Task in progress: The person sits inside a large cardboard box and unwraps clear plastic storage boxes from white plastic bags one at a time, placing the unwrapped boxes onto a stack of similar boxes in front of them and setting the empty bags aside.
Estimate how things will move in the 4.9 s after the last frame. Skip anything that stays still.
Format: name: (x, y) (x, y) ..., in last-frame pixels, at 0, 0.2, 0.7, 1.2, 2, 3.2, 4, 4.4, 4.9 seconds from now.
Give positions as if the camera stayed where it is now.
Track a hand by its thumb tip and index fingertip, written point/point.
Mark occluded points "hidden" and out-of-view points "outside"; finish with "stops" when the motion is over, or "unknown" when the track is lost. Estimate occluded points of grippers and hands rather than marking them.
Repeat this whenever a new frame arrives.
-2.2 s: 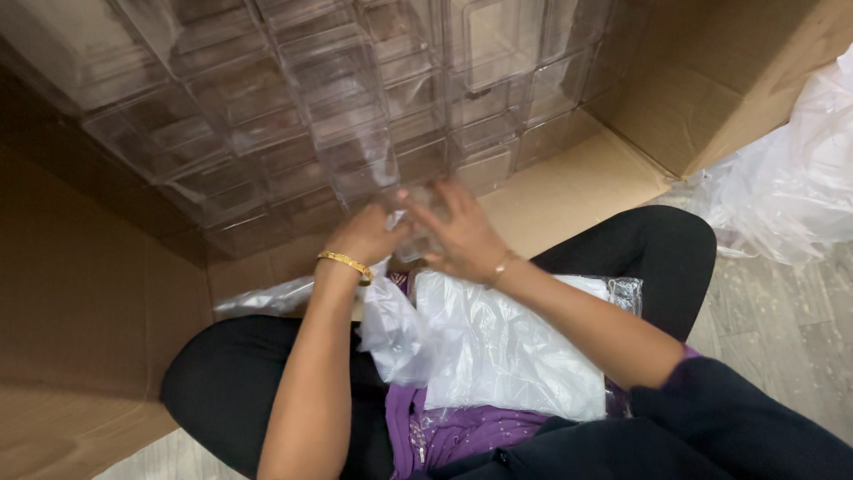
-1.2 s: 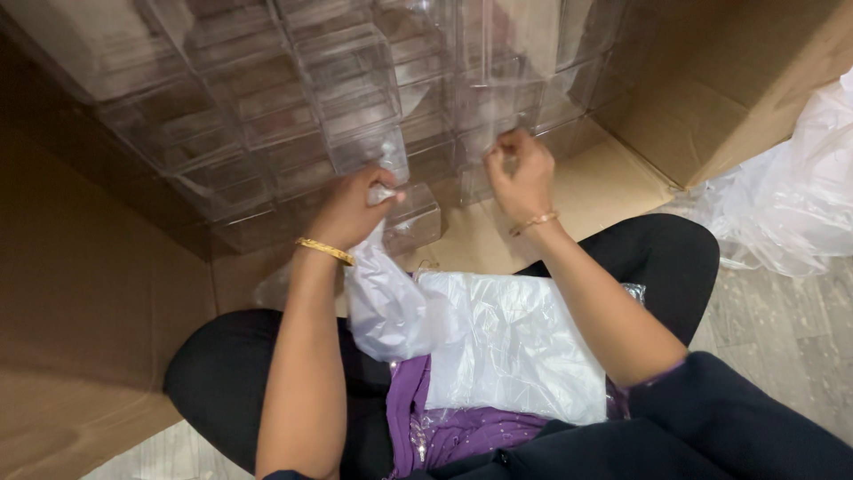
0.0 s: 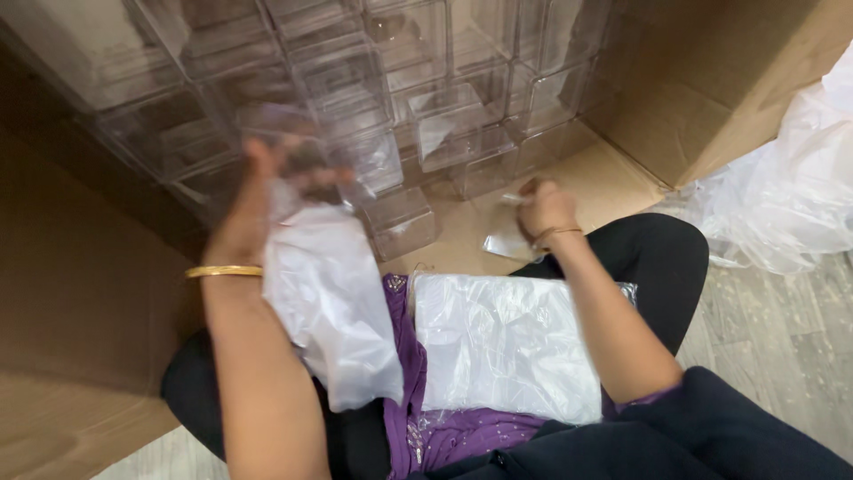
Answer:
bunch of white plastic bags: (331, 304) (379, 323) (395, 323) (394, 326) (387, 296) (402, 306) (421, 303) (418, 304) (414, 303)
clear plastic box: (296, 153) (387, 191) (427, 193) (430, 197) (464, 210) hidden (498, 242) (498, 242) (488, 210)
clear plastic lid: (512, 229) (502, 167) (453, 187) (440, 196) hidden hidden hidden hidden hidden
thin white plastic bag: hidden hidden hidden hidden hidden hidden (489, 246) (499, 235) (488, 206)
left hand: (248, 143)/(317, 130) (364, 153)/(398, 163) (391, 163)/(426, 173) (400, 171)/(401, 169) (387, 160)/(386, 150) (423, 201)/(427, 187) (448, 204)/(445, 189) (454, 201)/(455, 196) (471, 214)/(471, 192)
right hand: (525, 201)/(525, 191) (525, 163)/(528, 145) (450, 231)/(471, 144) (436, 259)/(441, 146) (454, 230)/(486, 154) (446, 217)/(444, 213) (524, 170)/(518, 171) (523, 181)/(512, 177) (527, 161)/(498, 175)

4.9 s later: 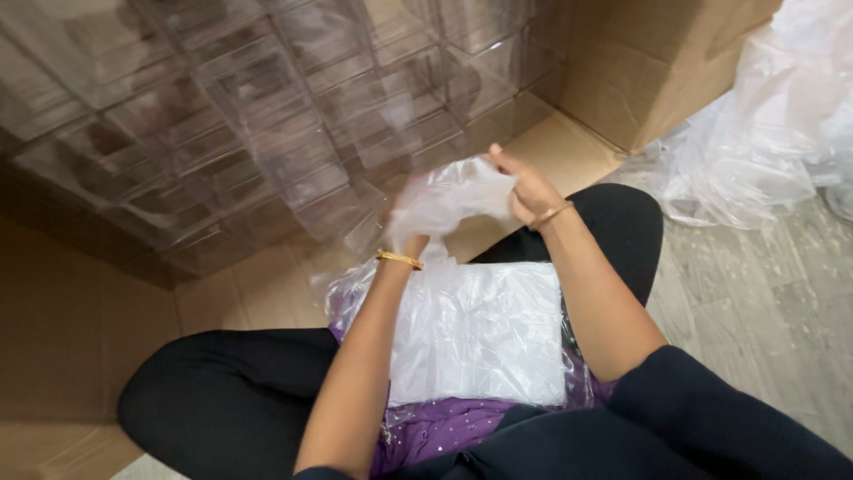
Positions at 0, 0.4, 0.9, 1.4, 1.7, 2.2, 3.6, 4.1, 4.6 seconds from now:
bunch of white plastic bags: (393, 300) (410, 300) (408, 296) (401, 296) (412, 292) (393, 297) (378, 330) (373, 333) (399, 319)
clear plastic box: (367, 220) (367, 220) (367, 220) (367, 220) (367, 220) (367, 220) (367, 220) (367, 220) (419, 231)
clear plastic box: (456, 197) (493, 258) (797, 79) hidden hidden hidden hidden hidden hidden
thin white plastic bag: (456, 193) (494, 245) (797, 72) hidden hidden hidden hidden hidden hidden
thin white plastic bag: hidden hidden hidden hidden hidden (433, 288) (416, 258) (402, 248) (429, 234)
left hand: (440, 203)/(438, 181) (464, 178)/(457, 165) (404, 204)/(409, 189) (395, 199)/(396, 197) (394, 193)/(399, 195) (344, 197)/(358, 210) (391, 239)/(394, 250) (362, 236)/(349, 227) (384, 238)/(378, 228)
right hand: (489, 143)/(463, 160) (507, 190)/(491, 208) outside (412, 210)/(410, 205) (435, 187)/(429, 179) (430, 222)/(427, 243) (447, 190)/(440, 198) (422, 187)/(415, 186) (434, 213)/(428, 207)

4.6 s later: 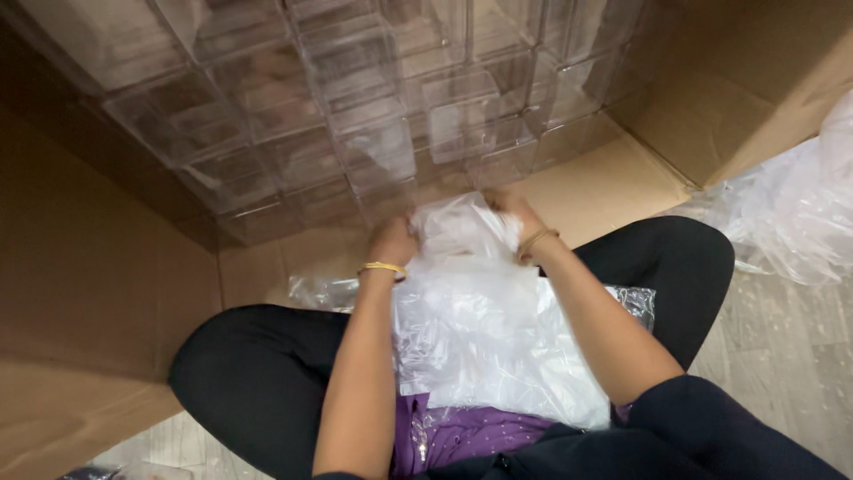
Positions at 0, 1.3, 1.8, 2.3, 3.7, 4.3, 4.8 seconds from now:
bunch of white plastic bags: (420, 313) (424, 289) (433, 287) (437, 282) (415, 284) (387, 245) (381, 268)
clear plastic box: (461, 113) (461, 113) (461, 113) (461, 113) (461, 113) (474, 115) (463, 216)
thin white plastic bag: (464, 233) outside hidden hidden hidden hidden hidden
thin white plastic bag: hidden hidden hidden hidden (464, 203) (492, 195) (458, 219)
left hand: (417, 231)/(413, 219) (433, 201)/(429, 194) (432, 187)/(428, 190) (432, 190)/(436, 183) (408, 155)/(413, 160) (436, 148)/(429, 114) (419, 219)/(417, 209)
right hand: (474, 213)/(469, 206) outside (453, 206)/(452, 203) (461, 210)/(461, 179) (551, 145)/(543, 157) (530, 126)/(514, 95) (472, 209)/(468, 196)

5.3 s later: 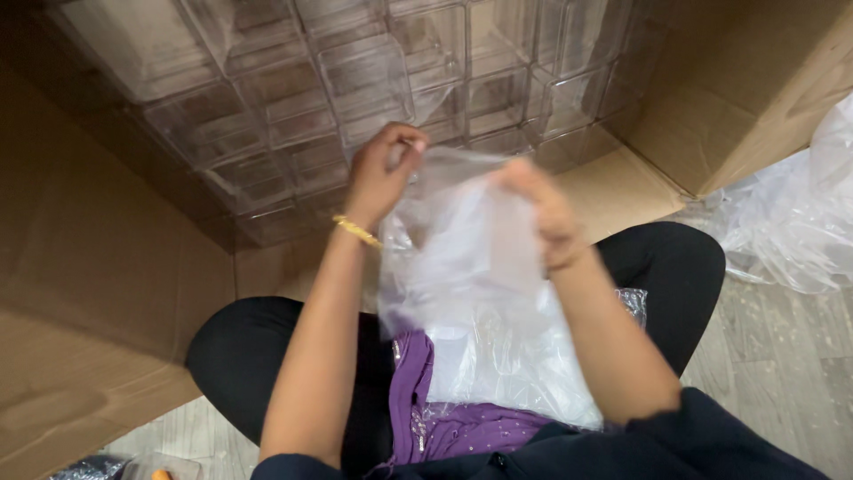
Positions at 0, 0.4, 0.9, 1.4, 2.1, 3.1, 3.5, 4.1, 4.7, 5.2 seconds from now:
clear plastic box: (480, 240) (787, 236) (831, 169) hidden hidden hidden hidden hidden hidden hidden
clear plastic box: (363, 83) (363, 83) (363, 83) (363, 83) (363, 83) (380, 125) (418, 207) outside hidden hidden
thin white plastic bag: (473, 233) (788, 232) (832, 162) hidden hidden hidden hidden hidden hidden hidden
thin white plastic bag: hidden hidden hidden hidden (429, 236) (409, 197) (421, 217) outside hidden hidden
left hand: (416, 143)/(416, 137) (379, 146)/(383, 124) (372, 145)/(398, 135) (416, 180)/(414, 143) (397, 148)/(408, 164) (346, 127)/(351, 128) (373, 138)/(377, 138) (397, 169)/(392, 154) (390, 165)/(407, 163) (402, 162)/(417, 161)
right hand: (527, 176)/(483, 190) (844, 255)/(813, 249) (810, 173)/outside (436, 194)/(439, 185) (457, 157)/(447, 173) (445, 114)/(431, 104) (443, 140)/(424, 155) outside (774, 85)/(794, 66) (437, 199)/(435, 191)

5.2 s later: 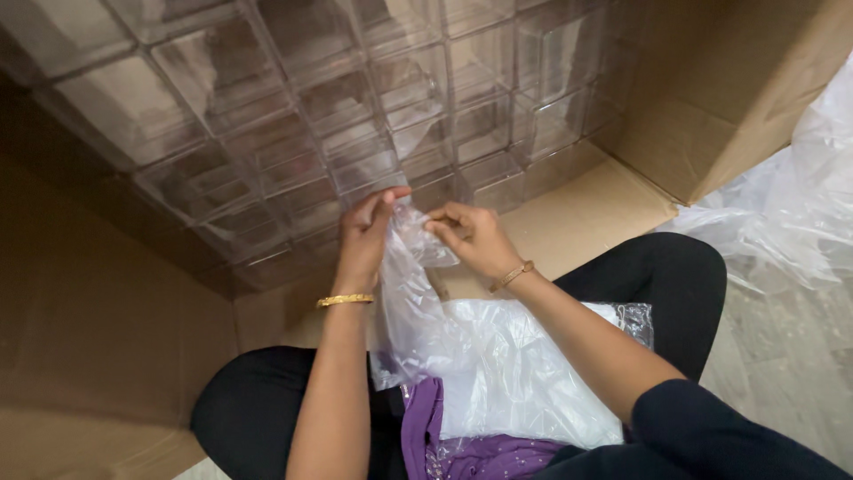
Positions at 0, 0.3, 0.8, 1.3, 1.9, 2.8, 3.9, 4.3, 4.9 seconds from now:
bunch of white plastic bags: (413, 293) (414, 293) (403, 308) (385, 322) (376, 296) (377, 301) (334, 326) (337, 341) (348, 326)
clear plastic box: (367, 163) (367, 163) (367, 163) (367, 163) (376, 181) (433, 233) (821, 177) hidden hidden
thin white plastic bag: hidden hidden (414, 268) (388, 281) (389, 207) (434, 237) (821, 173) hidden hidden
left hand: (392, 194)/(407, 191) (401, 205)/(405, 192) (355, 198)/(365, 203) (317, 192)/(325, 209) (342, 202)/(328, 177) (371, 200)/(367, 187) (349, 248)/(339, 224) (350, 259)/(339, 232) (364, 257)/(362, 223)
right hand: (431, 227)/(429, 219) (443, 211)/(440, 203) (461, 207)/(450, 222) (432, 220)/(422, 225) (417, 167)/(402, 141) (433, 179)/(400, 192) (810, 183)/(822, 243) (848, 151)/(807, 176) unknown

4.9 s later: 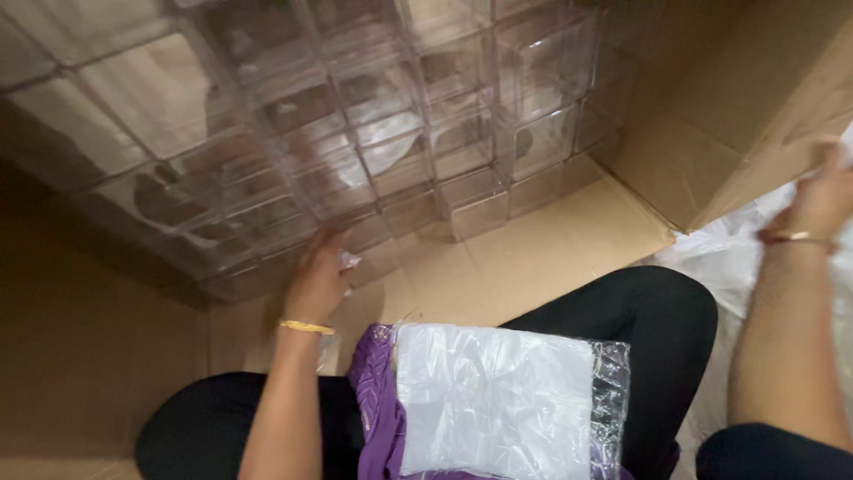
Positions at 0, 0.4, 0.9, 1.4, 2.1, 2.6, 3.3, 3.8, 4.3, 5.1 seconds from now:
bunch of white plastic bags: (331, 333) (351, 301) hidden hidden hidden hidden hidden hidden hidden hidden
clear plastic box: (363, 243) (363, 243) (363, 243) (363, 243) (442, 274) (351, 287) (789, 235) hidden hidden hidden
clear plastic box: hidden hidden hidden hidden hidden (359, 216) (359, 216) (362, 215) (364, 228) (392, 296)
thin white plastic bag: hidden hidden (399, 279) (411, 273) (459, 266) (372, 271) (791, 227) hidden hidden hidden
left hand: (350, 261)/(349, 227) (357, 218)/(359, 202) (389, 228)/(400, 244) (357, 243)/(352, 232) (401, 273)/(399, 261) (411, 250)/(408, 233) (373, 230)/(365, 206) (382, 241)/(378, 214) (364, 241)/(370, 217) (340, 164)/(342, 159)

